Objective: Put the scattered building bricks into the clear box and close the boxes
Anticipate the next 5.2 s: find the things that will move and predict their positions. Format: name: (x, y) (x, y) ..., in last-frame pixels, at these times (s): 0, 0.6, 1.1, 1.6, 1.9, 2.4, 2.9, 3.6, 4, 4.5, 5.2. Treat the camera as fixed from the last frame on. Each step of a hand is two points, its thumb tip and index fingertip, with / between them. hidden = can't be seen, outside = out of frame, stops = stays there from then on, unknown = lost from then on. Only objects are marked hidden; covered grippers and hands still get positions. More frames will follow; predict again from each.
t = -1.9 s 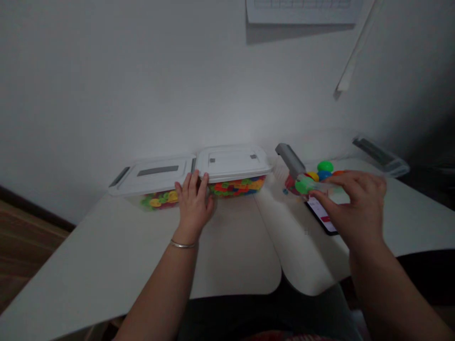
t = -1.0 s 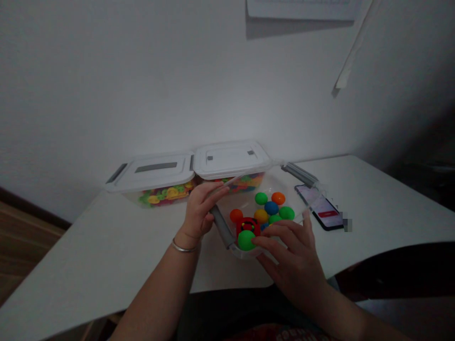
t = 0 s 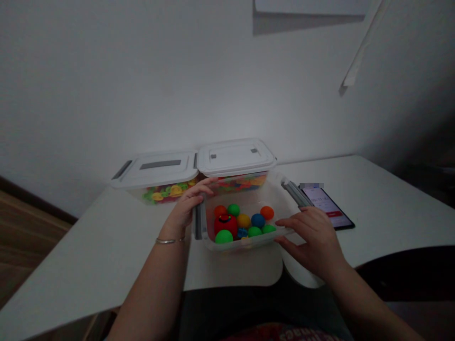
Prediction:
clear plastic box of colored balls: (247, 214) (249, 207) (246, 211) (244, 214) (244, 213) (247, 211) (260, 241) stops
white box lid with gray handle: (235, 154) (235, 154) (235, 154) (235, 154) (235, 154) (235, 154) (242, 154) (245, 189) (251, 205) (276, 243) (257, 180)
left hand: (207, 197)/(211, 199) (204, 190)/(206, 201) (203, 190)/(207, 201) (197, 187)/(199, 199) (188, 182)/(201, 188) (194, 193)/(210, 200) (194, 190)/(209, 196) (192, 207)/(177, 183) (199, 224)/(195, 206) (183, 231)/(182, 212) (206, 213)/(186, 182)
right hand: (276, 235)/(278, 226) (216, 275)/(219, 249) unknown

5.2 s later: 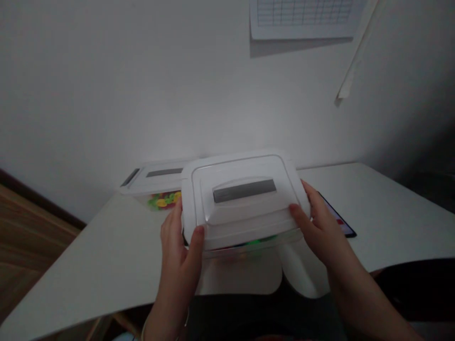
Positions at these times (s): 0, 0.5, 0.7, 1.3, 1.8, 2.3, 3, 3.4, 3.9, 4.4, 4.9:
clear plastic box of colored balls: (245, 249) (245, 249) (245, 249) (242, 243) (243, 242) (244, 243) (243, 243) (243, 241) (252, 235) (262, 226) (283, 215)
white box lid with gray handle: (245, 196) (243, 211) (242, 213) (243, 214) (243, 214) (243, 214) (243, 216) (243, 214) (253, 210) (262, 207) (284, 198)
left hand: (198, 226)/(181, 198) (194, 229)/(194, 210) (194, 232)/(193, 215) (192, 223)/(188, 208) (201, 221)/(198, 201) (197, 222)/(193, 197) (211, 220)/(203, 198) (203, 216)/(195, 194) (207, 216)/(200, 201) (206, 202)/(207, 186) (211, 201)/(208, 182)
right hand: (291, 204)/(294, 181) (289, 211)/(287, 201) (289, 213)/(288, 205) (289, 209)/(290, 197) (286, 209)/(288, 193) (286, 209)/(284, 190) (284, 214)/(277, 190) (279, 211)/(275, 190) (231, 256)/(221, 241) (250, 238)/(240, 242) (289, 237)/(273, 238)

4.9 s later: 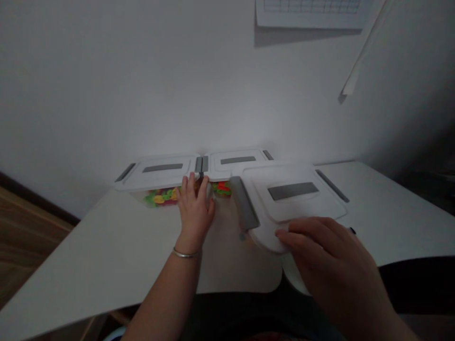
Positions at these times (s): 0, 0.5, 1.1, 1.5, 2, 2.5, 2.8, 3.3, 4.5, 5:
clear plastic box of colored balls: (290, 214) (340, 168) (308, 171) (301, 173) (298, 173) (297, 175) (306, 176) stops
white box lid with gray handle: (293, 195) (354, 143) (313, 151) (305, 153) (305, 153) (305, 154) (309, 154) stops
left hand: (210, 198)/(207, 178) (211, 200)/(209, 179) (212, 200)/(215, 179) (214, 198)/(217, 177) (215, 198)/(216, 176) (215, 200)/(216, 177) (219, 201)/(220, 178) (234, 213)/(242, 204) (233, 218)/(238, 207) (234, 218)/(238, 207)
right hand: (296, 237)/(278, 238) (330, 171)/(325, 172) (307, 168)/(302, 168) (301, 168)/(295, 167) (302, 168)/(294, 166) (296, 176)/(295, 161) (292, 208)/(292, 186) (309, 228)/(309, 214) (328, 223)/(337, 220) (327, 224)/(338, 220)

